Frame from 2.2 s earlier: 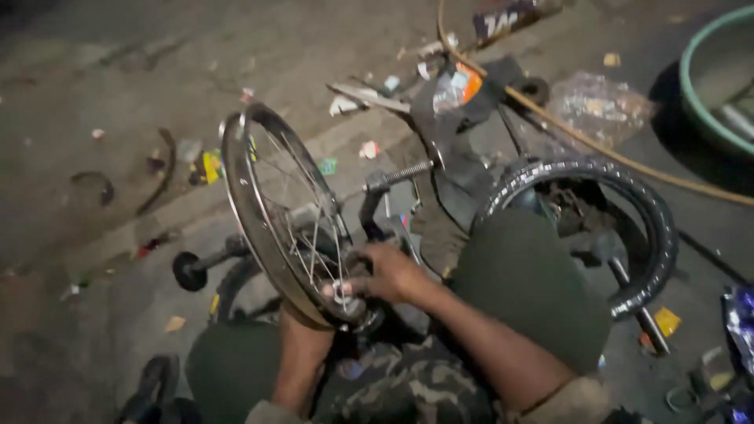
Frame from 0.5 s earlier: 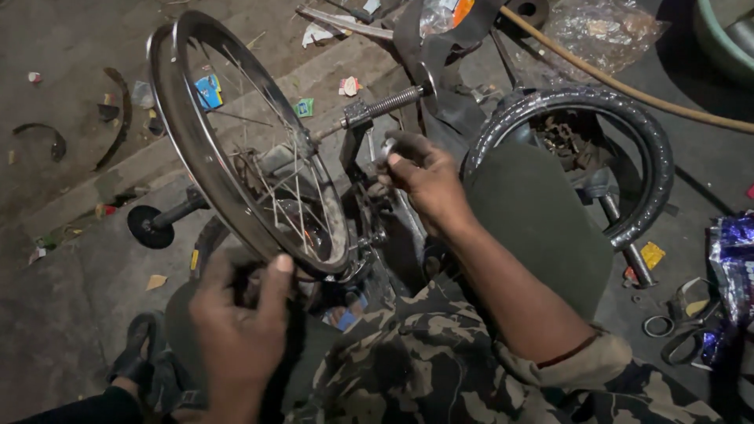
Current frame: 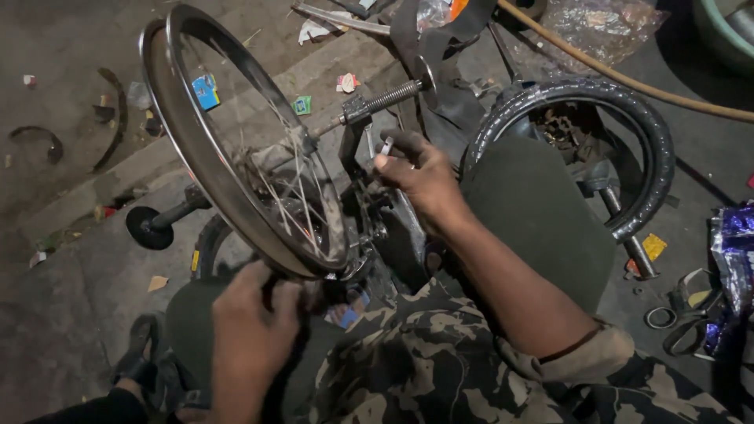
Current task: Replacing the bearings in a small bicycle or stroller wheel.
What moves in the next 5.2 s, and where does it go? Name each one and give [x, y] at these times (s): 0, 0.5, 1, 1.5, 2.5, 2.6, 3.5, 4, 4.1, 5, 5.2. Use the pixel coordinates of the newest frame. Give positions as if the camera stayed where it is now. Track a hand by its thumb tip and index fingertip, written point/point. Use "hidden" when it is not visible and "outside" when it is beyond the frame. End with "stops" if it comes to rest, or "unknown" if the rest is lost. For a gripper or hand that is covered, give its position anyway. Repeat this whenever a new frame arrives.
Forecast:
left hand: [291, 283]/[281, 267] [230, 258]/[228, 249] [229, 253]/[230, 247] [229, 256]/[231, 248] [309, 280]/[298, 273] [321, 294]/[306, 282] [328, 291]/[308, 278] [326, 290]/[308, 280] [327, 291]/[308, 279] [250, 265]/[242, 249] [273, 273]/[255, 256]

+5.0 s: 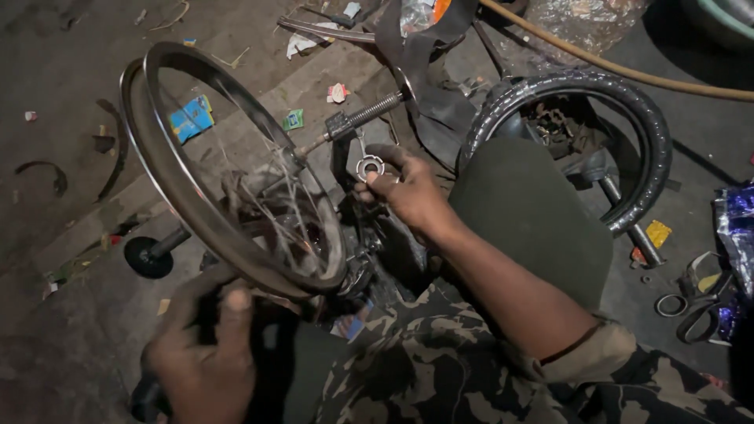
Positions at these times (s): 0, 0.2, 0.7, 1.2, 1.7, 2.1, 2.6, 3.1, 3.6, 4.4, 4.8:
round silver spoke wrench: [370, 168] [372, 168] [369, 171] [368, 172] [368, 174] [369, 174] [369, 175] [370, 176] [358, 190] stops
left hand: [240, 286]/[232, 271] [264, 292]/[246, 276] [283, 293]/[261, 290] [287, 295]/[267, 289] [284, 296]/[266, 285] [323, 301]/[306, 293] [323, 299]/[318, 292] [286, 259]/[289, 259] [277, 257]/[298, 258] [285, 289]/[270, 273] [327, 297]/[319, 295]
right hand: [370, 174]/[367, 151] [370, 176]/[367, 153] [368, 176]/[367, 152] [368, 177]/[365, 153] [367, 177]/[365, 155] [367, 178]/[365, 157] [366, 180]/[364, 159] [369, 181]/[367, 160] [356, 197]/[349, 176] stops

